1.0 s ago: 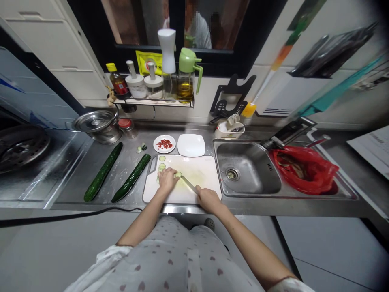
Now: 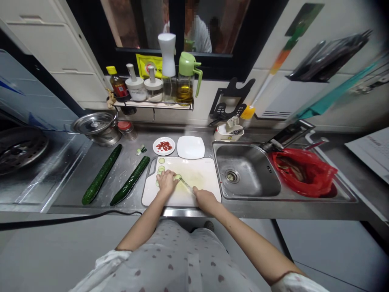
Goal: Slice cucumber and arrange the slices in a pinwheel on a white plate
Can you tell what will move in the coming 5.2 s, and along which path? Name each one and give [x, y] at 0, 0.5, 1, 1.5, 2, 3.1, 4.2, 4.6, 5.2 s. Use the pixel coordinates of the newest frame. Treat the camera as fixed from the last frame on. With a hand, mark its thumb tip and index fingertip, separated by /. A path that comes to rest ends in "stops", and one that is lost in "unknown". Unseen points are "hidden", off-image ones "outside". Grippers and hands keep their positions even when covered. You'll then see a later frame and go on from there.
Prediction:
kitchen knife with black handle: [190, 187] [188, 184] [187, 184] [187, 184] [189, 185] [194, 188] [204, 175] [201, 173] [201, 173]
thin cucumber slice: [177, 177] [178, 177] [178, 177] [178, 177] [178, 177] [178, 177] [177, 183] [161, 185] [160, 185]
left hand: [178, 178]/[176, 176] [178, 178]/[175, 176] [178, 178]/[175, 176] [178, 178]/[175, 176] [178, 178]/[175, 176] [178, 178]/[176, 175] [175, 183]/[175, 182] [158, 184]/[158, 183] [157, 179]/[157, 176]
right hand: [200, 196]/[194, 192] [196, 192]/[191, 188] [196, 192]/[191, 188] [195, 190]/[190, 187] [199, 193]/[193, 189] [201, 195]/[199, 191] [206, 183]/[207, 180] [205, 183]/[203, 179] [205, 184]/[204, 179]

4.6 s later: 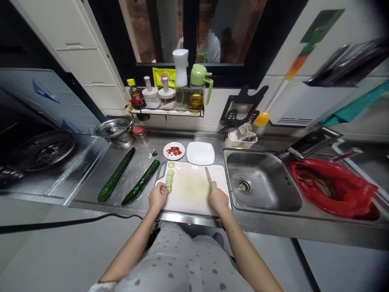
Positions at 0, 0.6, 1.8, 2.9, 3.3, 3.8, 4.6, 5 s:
kitchen knife with black handle: [210, 180] [210, 180] [210, 182] [199, 193] [198, 193] [197, 193] [194, 189] [194, 190]
thin cucumber slice: [171, 165] [171, 165] [183, 177] [185, 182] stops
left hand: [166, 188]/[166, 187] [166, 183]/[166, 180] [182, 176]/[181, 173] [183, 180]/[184, 179] stops
right hand: [213, 191]/[212, 187] [214, 191]/[212, 187] [214, 192]/[212, 187] [208, 202]/[204, 198] [207, 203]/[203, 198] [206, 203]/[202, 198] [203, 199]/[198, 194] [202, 198]/[198, 193]

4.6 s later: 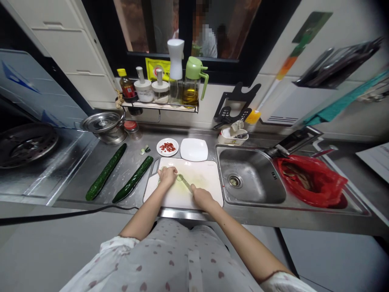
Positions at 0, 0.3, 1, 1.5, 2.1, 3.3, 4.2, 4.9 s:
kitchen knife with black handle: [188, 185] [188, 185] [189, 186] [188, 183] [188, 182] [199, 182] stops
thin cucumber slice: [180, 178] [180, 178] [180, 177] [180, 177] [180, 177] [180, 177] [174, 187] [161, 189]
left hand: [176, 173]/[177, 173] [176, 174]/[176, 173] [177, 174]/[177, 173] [176, 173]/[176, 173] [176, 174]/[177, 173] [179, 176]/[178, 174] [172, 186]/[172, 186] [157, 189]/[157, 187]
right hand: [197, 194]/[192, 190] [196, 193]/[191, 189] [198, 196]/[193, 191] [197, 191]/[192, 187] [198, 187]/[193, 185] [205, 192]/[203, 187] stops

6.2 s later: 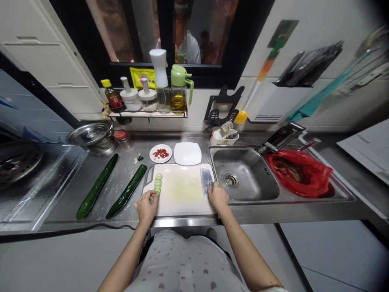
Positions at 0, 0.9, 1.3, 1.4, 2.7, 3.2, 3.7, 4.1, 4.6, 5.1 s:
white square plate: [188, 153] [188, 153] [187, 151] [188, 150] [183, 185] stops
left hand: [156, 194]/[156, 193] [156, 194]/[156, 192] [155, 194]/[156, 193] [155, 194]/[156, 193] [165, 193]/[166, 198] [164, 195]/[165, 201] [164, 195]/[165, 200] [164, 195]/[164, 199] [156, 200]/[151, 199] [154, 200]/[152, 199]
right hand: [210, 188]/[214, 185] [200, 157]/[202, 155] [198, 154]/[197, 155] [198, 153]/[197, 154] [194, 188]/[197, 191] [195, 191]/[196, 195] [195, 191]/[199, 196] [195, 191]/[199, 196] [200, 186]/[201, 189] [199, 187]/[200, 190]

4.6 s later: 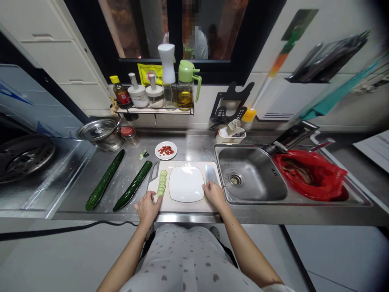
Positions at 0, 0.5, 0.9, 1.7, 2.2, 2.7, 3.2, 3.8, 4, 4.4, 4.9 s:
thin cucumber slice: [160, 194] [160, 194] [160, 194] [161, 194] [173, 187] [181, 184] [180, 182] [182, 177] stops
left hand: [160, 196]/[156, 195] [159, 195]/[157, 194] [158, 196]/[156, 194] [158, 195]/[157, 194] [171, 188]/[169, 185] [179, 182]/[177, 186] [181, 181]/[180, 181] [184, 180]/[181, 178] [185, 180]/[181, 177] [186, 177]/[183, 173] [183, 176]/[182, 172]
right hand: [204, 184]/[206, 187] [204, 185]/[204, 188] [202, 185]/[202, 187] [201, 186]/[201, 189] [185, 185]/[183, 183] [185, 183]/[183, 184] [184, 185]/[181, 185] [186, 183]/[185, 185] [187, 182]/[186, 184] [188, 179]/[187, 180] [188, 180]/[187, 179]

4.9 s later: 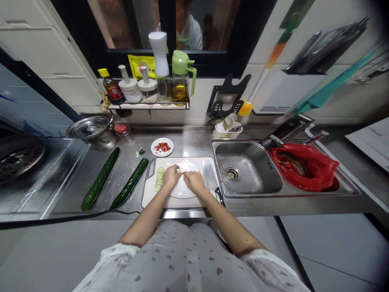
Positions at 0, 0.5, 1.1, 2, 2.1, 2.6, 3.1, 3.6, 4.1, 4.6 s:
thin cucumber slice: [159, 187] [159, 187] [159, 187] [159, 187] [159, 187] [159, 187] [159, 187] [159, 187] [159, 188] [173, 186]
left hand: [180, 173]/[180, 168] [181, 170]/[181, 168] [181, 168]/[181, 165] [181, 167]/[181, 165] [181, 167]/[181, 165] [177, 167]/[177, 165] [156, 179]/[155, 177] [157, 189]/[153, 188] [157, 188]/[155, 188] [171, 184]/[169, 183]
right hand: [185, 176]/[185, 176] [185, 175]/[185, 175] [185, 173]/[185, 172] [185, 173]/[185, 172] [184, 173]/[185, 172] [185, 175]/[185, 174] [189, 175]/[188, 174] [188, 184]/[186, 182] [189, 184]/[187, 182] [177, 183]/[175, 179]

